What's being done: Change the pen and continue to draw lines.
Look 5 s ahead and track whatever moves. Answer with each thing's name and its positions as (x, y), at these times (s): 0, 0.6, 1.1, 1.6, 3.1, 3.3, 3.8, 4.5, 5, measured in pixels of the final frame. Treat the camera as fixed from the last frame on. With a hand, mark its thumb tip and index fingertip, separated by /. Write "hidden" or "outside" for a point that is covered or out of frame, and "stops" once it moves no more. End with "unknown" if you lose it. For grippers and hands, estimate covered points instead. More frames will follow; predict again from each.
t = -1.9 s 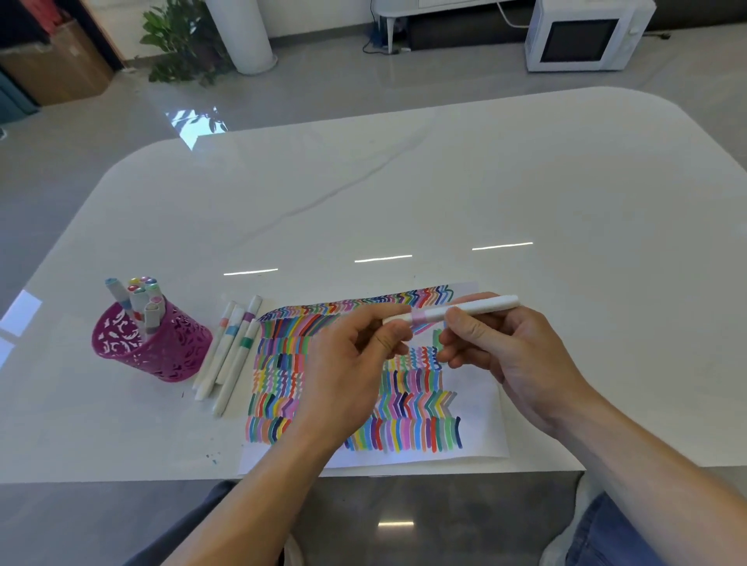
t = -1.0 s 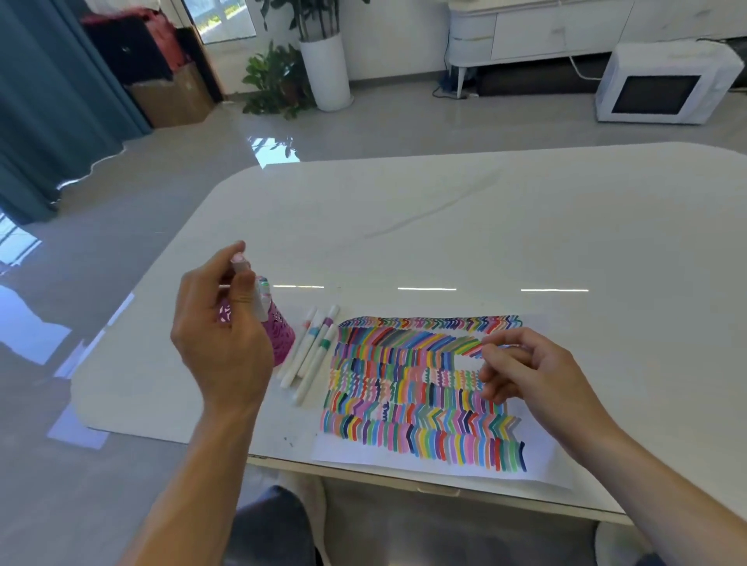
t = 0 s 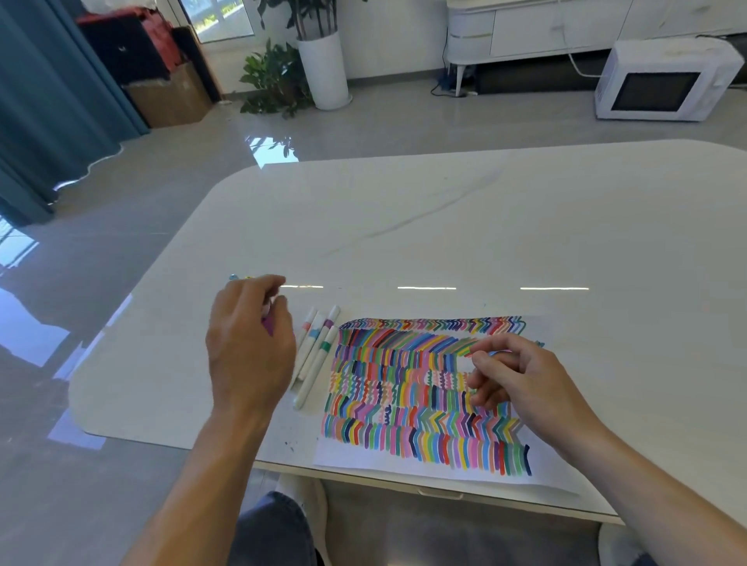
white marker with green band: (315, 369) (330, 357) (353, 336) (471, 375) (570, 411) (617, 403) (600, 391) (602, 398) (596, 399)
left hand: (275, 299)/(279, 281) (331, 355)/(325, 349) (359, 331)/(354, 325) (475, 367)/(458, 311) (525, 392)/(532, 405) (522, 379)/(521, 387) (527, 415)/(532, 401) (518, 416)/(521, 402) (518, 413)/(523, 395)
right hand: (477, 354)/(471, 355) (484, 356)/(476, 356) (483, 356)/(477, 355) (480, 359)/(467, 352) (543, 407)/(592, 435) (573, 389)/(619, 428) (605, 367)/(569, 355) (563, 386)/(578, 391) (559, 392)/(573, 394)

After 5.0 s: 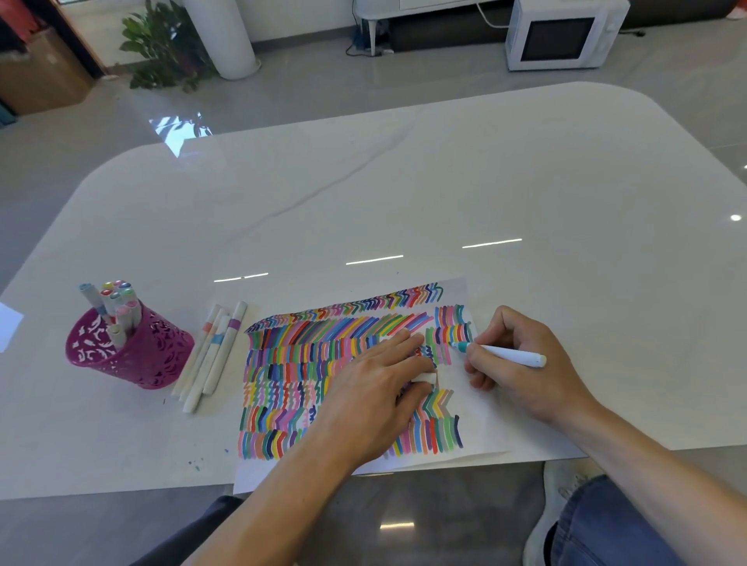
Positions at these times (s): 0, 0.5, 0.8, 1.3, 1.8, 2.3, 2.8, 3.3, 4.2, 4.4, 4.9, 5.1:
white marker with green band: (502, 354) (504, 354) (507, 355) (513, 329) (477, 290) (446, 315) (442, 319) (406, 298) (87, 306) (58, 296) (97, 321) hidden
left hand: (431, 382)/(437, 362) (430, 382)/(438, 358) (432, 382)/(440, 358) (421, 372)/(426, 353) (398, 344)/(399, 323) (396, 348)/(405, 330) (386, 342)/(405, 338) (361, 316)/(367, 305) (61, 284)/(64, 262) (41, 287)/(43, 265) (91, 311)/(87, 293) (89, 329)/(100, 308)
right hand: (469, 352)/(482, 352) (470, 352)/(489, 357) (468, 352)/(488, 360) (475, 327)/(482, 320) (461, 284)/(451, 295) (433, 311)/(433, 316) (428, 318)/(424, 321) (448, 287)/(445, 294) (456, 305)/(449, 313) (455, 307)/(449, 315) (456, 315)/(447, 321) (457, 316)/(447, 322)

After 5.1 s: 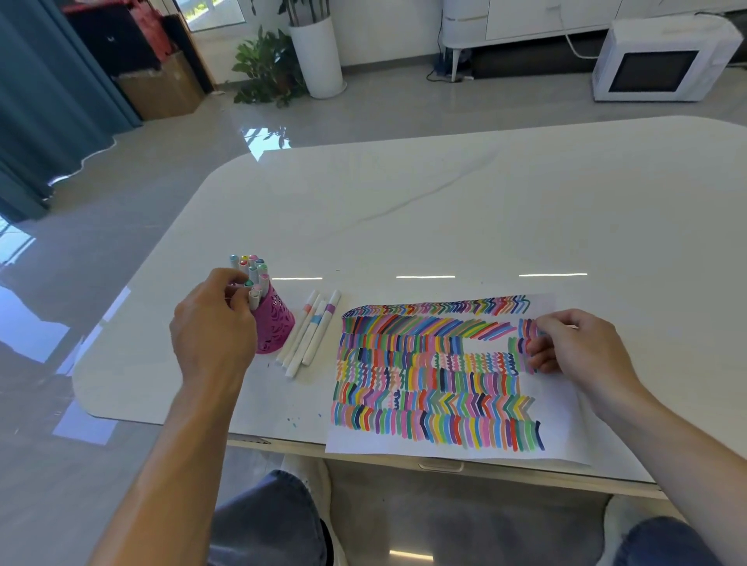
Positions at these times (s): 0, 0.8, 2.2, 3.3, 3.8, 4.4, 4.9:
white marker with purple band: (321, 328) (325, 317) (481, 336) (552, 364) (554, 366) (588, 362) (591, 343)
left hand: (235, 291)/(243, 276) (320, 311)/(324, 297) (481, 344)/(478, 327) (538, 357)/(537, 351) (525, 350)/(531, 356) (499, 334)/(503, 336) (525, 372)/(525, 360)
right hand: (544, 327)/(533, 331) (543, 326)/(534, 331) (509, 328)/(499, 334) (541, 366)/(557, 367) (546, 366)/(574, 381) (562, 350)/(606, 384) (596, 325)/(566, 319)

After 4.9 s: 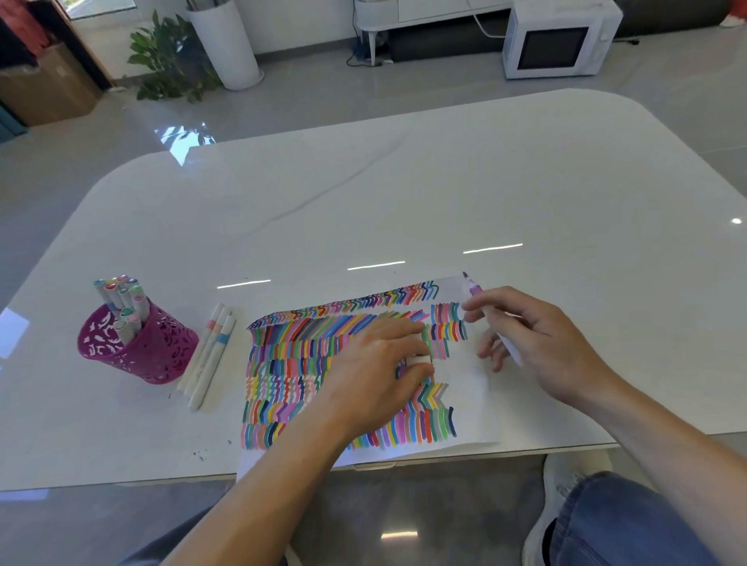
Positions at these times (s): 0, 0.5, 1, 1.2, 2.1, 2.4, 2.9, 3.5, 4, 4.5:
white marker with purple band: (495, 321) (507, 332) (507, 342) (506, 343) (503, 347) (509, 321) (491, 271) (441, 296) (428, 306) (330, 306)
left hand: (433, 362)/(434, 348) (439, 374)/(442, 361) (435, 375)/(437, 366) (434, 374)/(437, 364) (433, 373)/(438, 361) (431, 370)/(434, 359) (396, 326)/(403, 311) (388, 322)/(407, 315) (376, 327)/(398, 318) (304, 293)/(309, 284)
right hand: (493, 305)/(465, 303) (469, 315)/(468, 329) (473, 339)/(482, 343) (472, 338)/(482, 343) (463, 348)/(486, 356) (472, 321)/(479, 322) (468, 271)/(464, 282) (427, 293)/(422, 306) (414, 309)/(408, 315) (415, 297)/(414, 304)

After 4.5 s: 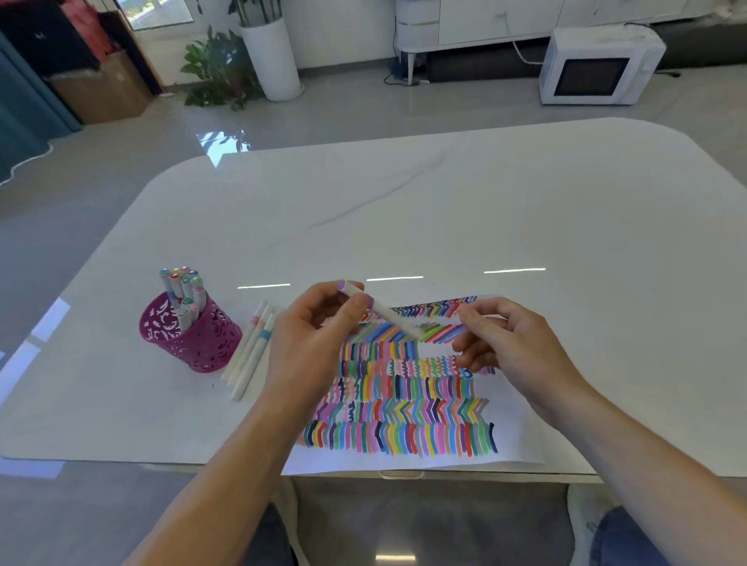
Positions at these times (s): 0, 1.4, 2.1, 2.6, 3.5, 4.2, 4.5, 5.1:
white marker with purple band: (383, 310) (175, 303) hidden hidden hidden hidden hidden hidden
white marker with blue band: (254, 356) (254, 356) (262, 344) (271, 342) (470, 354) (517, 383) (515, 385) (546, 342)
left hand: (360, 296)/(364, 287) (162, 302)/(173, 290) (266, 343)/(262, 316) (275, 338)/(265, 321) (454, 340)/(442, 324) (492, 372)/(499, 372) (480, 375)/(498, 379) (477, 380)/(484, 366)
right hand: (462, 309)/(459, 316) (443, 339)/(438, 336) (444, 339)/(440, 337) (447, 337)/(441, 336) (467, 360)/(453, 341) (494, 383)/(535, 400) (490, 381)/(543, 403) (536, 334)/(518, 315)

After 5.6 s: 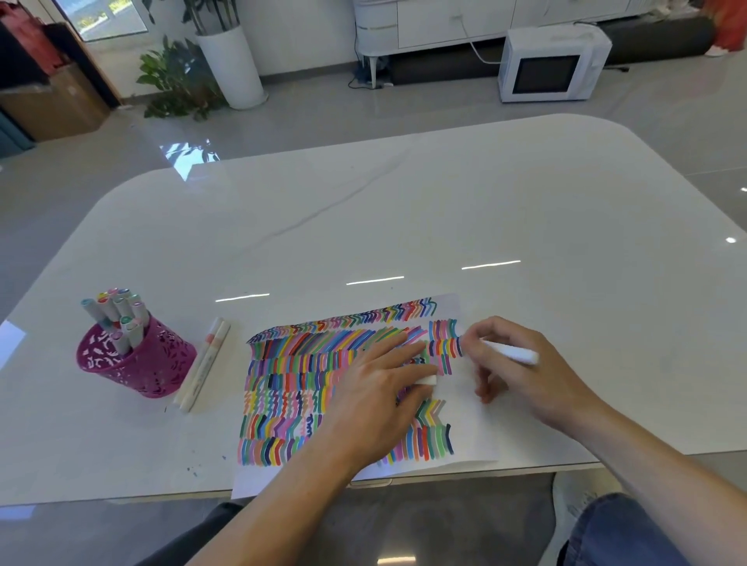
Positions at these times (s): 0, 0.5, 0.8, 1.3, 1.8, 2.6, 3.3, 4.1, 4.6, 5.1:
white marker with blue band: (502, 350) (501, 361) (497, 360) (497, 361) (502, 362) (460, 306) (418, 327) (376, 325) (192, 320) (85, 331)
left hand: (430, 386)/(439, 369) (430, 390)/(441, 369) (430, 388)/(441, 367) (430, 387)/(440, 366) (430, 388)/(440, 366) (386, 350)/(393, 340) (369, 353)/(382, 356) (338, 335)/(341, 322) (186, 296)/(188, 285) (75, 317)/(75, 294)
right hand: (465, 341)/(464, 349) (468, 354)/(481, 358) (466, 352)/(478, 359) (461, 358)/(483, 366) (463, 365)/(487, 371) (445, 301)/(435, 311) (408, 325)/(402, 333) (415, 319)/(408, 321) (414, 326)/(410, 322) (403, 341)/(397, 337)

